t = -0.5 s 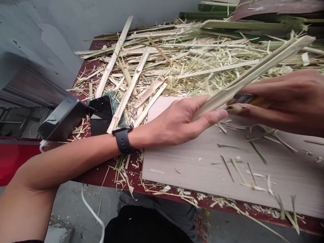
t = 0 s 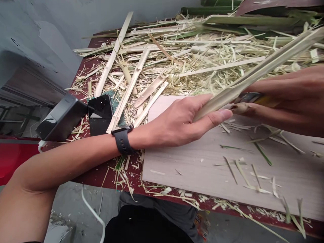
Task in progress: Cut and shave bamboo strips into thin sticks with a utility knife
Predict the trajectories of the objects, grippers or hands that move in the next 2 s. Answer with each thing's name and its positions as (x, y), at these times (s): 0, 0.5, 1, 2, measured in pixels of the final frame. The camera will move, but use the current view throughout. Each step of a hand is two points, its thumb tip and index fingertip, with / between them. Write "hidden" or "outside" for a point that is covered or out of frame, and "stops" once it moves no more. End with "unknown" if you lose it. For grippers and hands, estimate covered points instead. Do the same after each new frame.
left hand: (245, 114)/(215, 120) (239, 115)/(219, 119) (234, 112)/(220, 118) (245, 118)/(217, 120)
right hand: (239, 108)/(231, 104) (238, 107)/(236, 110) (238, 110)/(234, 111) (237, 110)/(244, 110)

